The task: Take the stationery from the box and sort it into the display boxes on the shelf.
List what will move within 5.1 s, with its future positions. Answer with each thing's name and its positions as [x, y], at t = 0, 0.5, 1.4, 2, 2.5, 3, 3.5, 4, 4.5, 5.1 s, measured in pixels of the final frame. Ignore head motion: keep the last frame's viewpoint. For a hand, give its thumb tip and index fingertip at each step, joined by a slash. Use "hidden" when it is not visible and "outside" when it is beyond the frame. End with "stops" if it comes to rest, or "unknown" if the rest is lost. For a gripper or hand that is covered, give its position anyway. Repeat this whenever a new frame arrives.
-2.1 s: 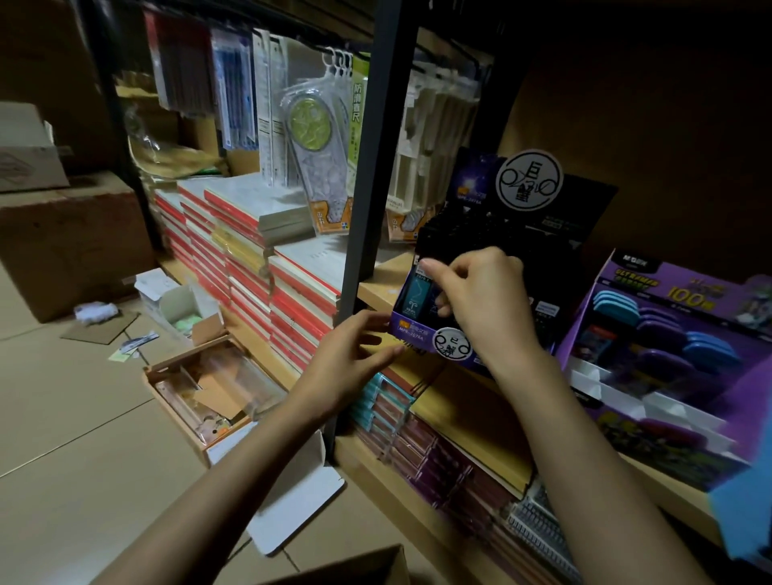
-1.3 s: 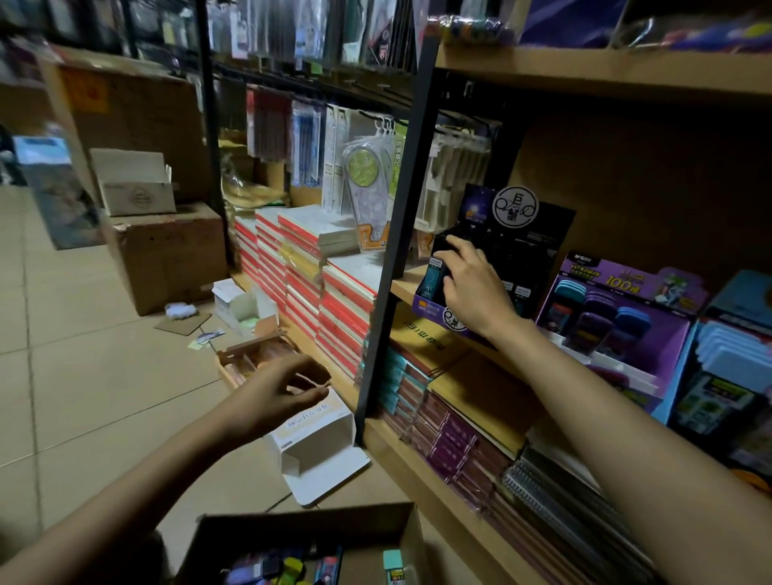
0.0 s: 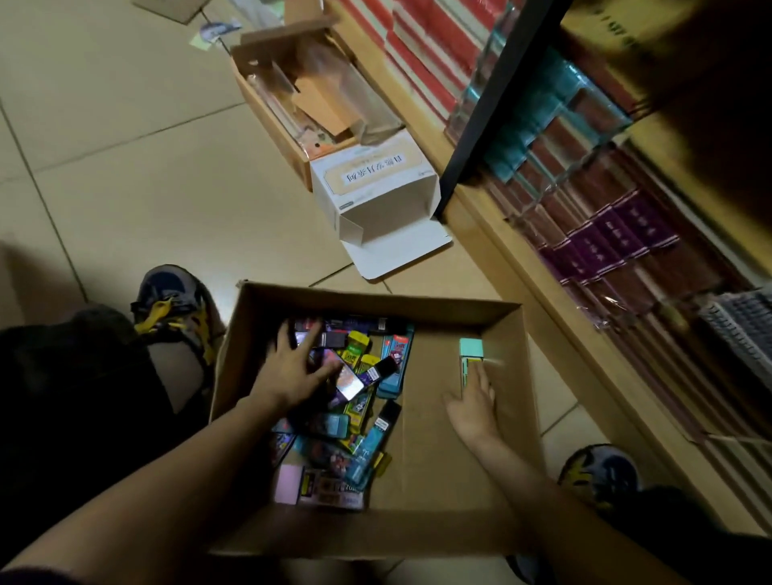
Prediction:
large mint-green lead case: [472, 363] [441, 384] [417, 410] [370, 419] [362, 410] [420, 394] [660, 387] hidden hidden hidden
yellow cartoon lead case: hidden hidden hidden hidden hidden [401, 331] [639, 232] hidden hidden hidden
purple lead tube with black cap: [365, 380] [365, 380] [365, 380] [349, 402] [335, 420] [412, 430] outside hidden hidden hidden
blue lead tube with black cap: hidden [342, 394] [332, 416] [330, 401] [336, 408] [382, 387] [528, 333] outside hidden hidden
blue-capped cartoon lead case: hidden hidden [351, 404] [341, 384] [328, 395] [370, 358] [523, 277] hidden hidden hidden
teal cartoon lead case: [321, 425] [284, 438] [286, 459] [286, 459] [286, 459] [286, 459] [286, 459] hidden hidden hidden
left hand: [337, 358]/[318, 317] [357, 402]/[342, 364] [347, 429]/[335, 418] [339, 406]/[334, 410] [349, 411]/[348, 401] [404, 391]/[401, 366] [591, 359]/[566, 304] unknown
right hand: [445, 389]/[470, 359] [421, 414]/[430, 374] [409, 412]/[429, 408] [360, 421]/[379, 418] [352, 415]/[367, 401] [419, 391]/[422, 379] [665, 304]/[649, 279] unknown

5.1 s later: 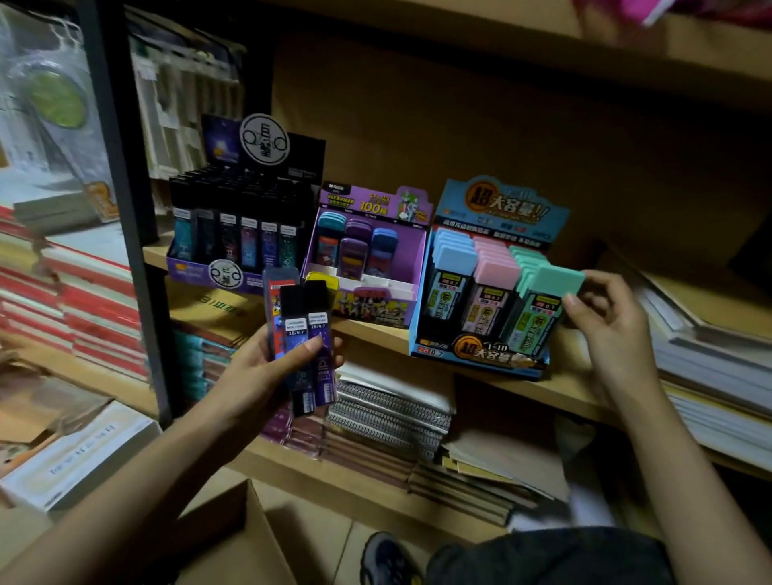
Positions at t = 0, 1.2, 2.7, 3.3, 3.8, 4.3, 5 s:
yellow cartoon lead case: [323, 286] [340, 298] [412, 235] [405, 260] stops
purple lead tube with black cap: [321, 345] [334, 357] [293, 326] [281, 324] [229, 317] [210, 211] [201, 235]
blue lead tube with black cap: [298, 349] [309, 361] [273, 334] [259, 334] [200, 330] [82, 313] [124, 305]
blue-capped cartoon lead case: [279, 318] [295, 331] [250, 306] [237, 306] [173, 303] [44, 287] [85, 289]
left hand: [321, 349]/[321, 316] [328, 360]/[338, 332] [290, 328]/[301, 307] [276, 328]/[290, 307] [214, 320]/[232, 304] [90, 297]/[114, 295] [127, 290]/[148, 290]
right hand: [563, 295]/[573, 274] [528, 294]/[525, 297] [415, 221]/[421, 211] [402, 227]/[404, 221] [232, 261]/[231, 266] [217, 175]/[226, 162] [207, 202]/[210, 222]

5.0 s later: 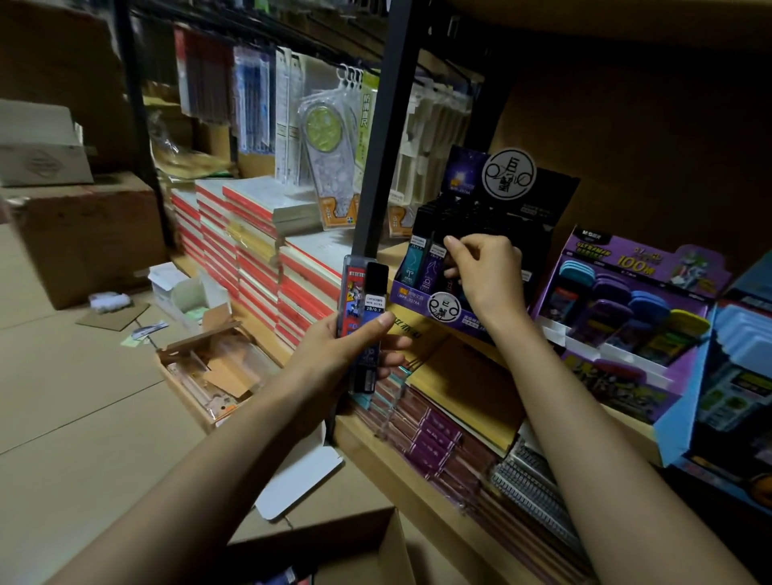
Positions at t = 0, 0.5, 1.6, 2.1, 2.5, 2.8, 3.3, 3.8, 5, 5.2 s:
blue lead tube with black cap: [370, 326] [374, 324] [473, 275] [456, 272] stops
blue-capped cartoon lead case: [352, 308] [357, 307] [369, 311] [377, 325] [399, 335] [384, 340] [483, 393] [738, 304] [674, 308] [667, 308]
left hand: [390, 318]/[393, 316] [394, 321]/[397, 316] [372, 310]/[383, 311] [386, 331]/[385, 331] [397, 346]/[395, 344] [393, 337]/[391, 324] [496, 387]/[504, 364] [559, 371]/[569, 320] [540, 375]/[562, 326] [538, 374]/[562, 325]
right hand: [450, 234]/[444, 253] [385, 284]/[379, 284] [471, 240]/[477, 230] [476, 237]/[471, 266] [426, 313]/[420, 296] [405, 382]/[410, 348] [493, 358]/[492, 350] [751, 284]/outside [684, 283]/[699, 270] [682, 284]/[698, 269]

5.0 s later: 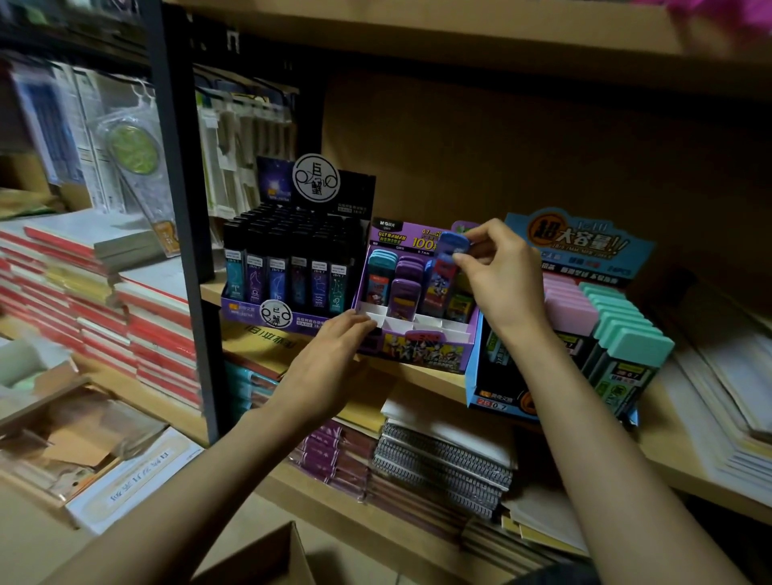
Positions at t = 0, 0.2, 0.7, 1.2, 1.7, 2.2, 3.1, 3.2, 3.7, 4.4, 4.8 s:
blue-capped cartoon lead case: [443, 276] [443, 277] [434, 294] stops
teal lead tube with black cap: hidden hidden hidden hidden outside outside outside outside outside [247, 455] [334, 303]
teal cartoon lead case: hidden hidden hidden hidden outside outside outside outside outside [115, 455] [166, 364]
teal cartoon lead case: hidden hidden hidden hidden outside outside outside outside outside [105, 518] [138, 400]
left hand: [364, 357]/[376, 309] [363, 357]/[376, 308] [364, 358]/[376, 307] [321, 383]/[332, 355] outside outside outside outside outside [144, 454]/[156, 429] [180, 357]/[207, 347]
right hand: [452, 254]/[459, 241] [455, 254]/[462, 241] [437, 277]/[449, 250] [424, 264]/[423, 243] outside outside outside outside outside [254, 404]/[244, 409] [346, 274]/[347, 259]

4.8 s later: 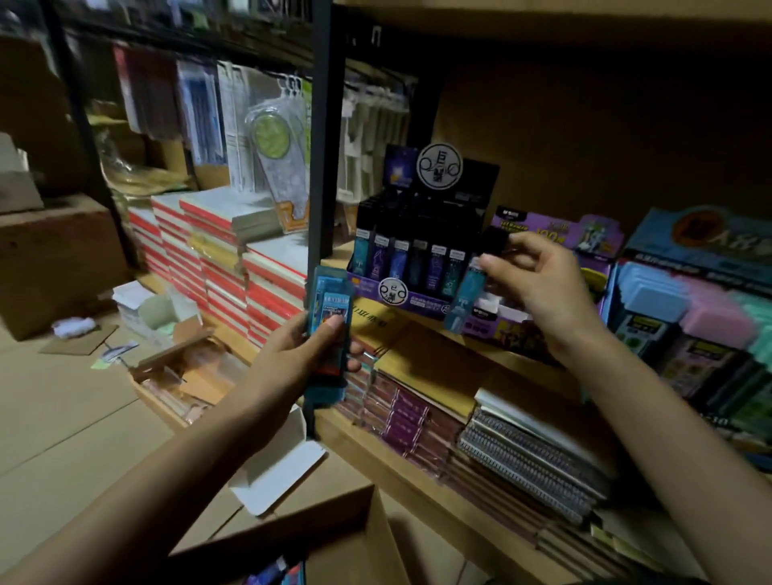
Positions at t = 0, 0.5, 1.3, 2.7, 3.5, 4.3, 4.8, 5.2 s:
teal lead tube with black cap: [472, 283] [428, 259] hidden [413, 263] stops
teal cartoon lead case: [330, 320] [316, 312] [340, 321] [463, 332] [514, 245] hidden hidden hidden
teal cartoon lead case: [328, 344] [319, 332] [344, 331] [426, 338] [493, 227] [502, 255] stops
left hand: [336, 317]/[349, 311] [325, 307]/[338, 307] [351, 318]/[363, 322] [421, 332]/[419, 315] [485, 226]/[486, 215] [501, 256]/[497, 234] [482, 279]/[491, 238] [495, 284]/[497, 224]
right hand: [479, 258]/[483, 244] [430, 236]/[434, 228] [393, 248]/[403, 268] [471, 303]/[470, 293] [516, 230]/[516, 223] [521, 245]/[510, 239] [528, 272]/[526, 260] [533, 256]/[529, 249]

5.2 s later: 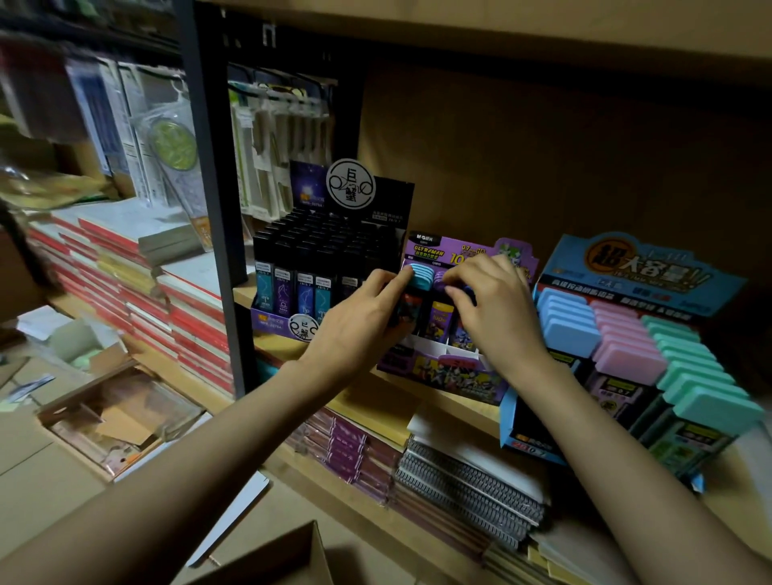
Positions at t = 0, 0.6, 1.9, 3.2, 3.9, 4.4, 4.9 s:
teal cartoon lead case: [414, 296] [407, 310] stops
pair of teal cartoon lead cases: hidden outside outside outside [326, 552] [376, 453] [362, 409]
indigo lead tube with black cap: hidden outside outside outside [284, 513] [338, 417] [320, 366]
blue and red cartoon lead case: hidden outside hidden outside outside [342, 486] [317, 402]
left hand: [410, 319]/[408, 254] [299, 489]/[310, 468] outside outside [329, 522]/[335, 492] [372, 437]/[375, 393] [359, 395]/[367, 372]
right hand: [449, 287]/[445, 278] [385, 404]/[375, 392] outside outside [336, 485]/[333, 465] [385, 395]/[401, 374] [390, 353]/[385, 357]

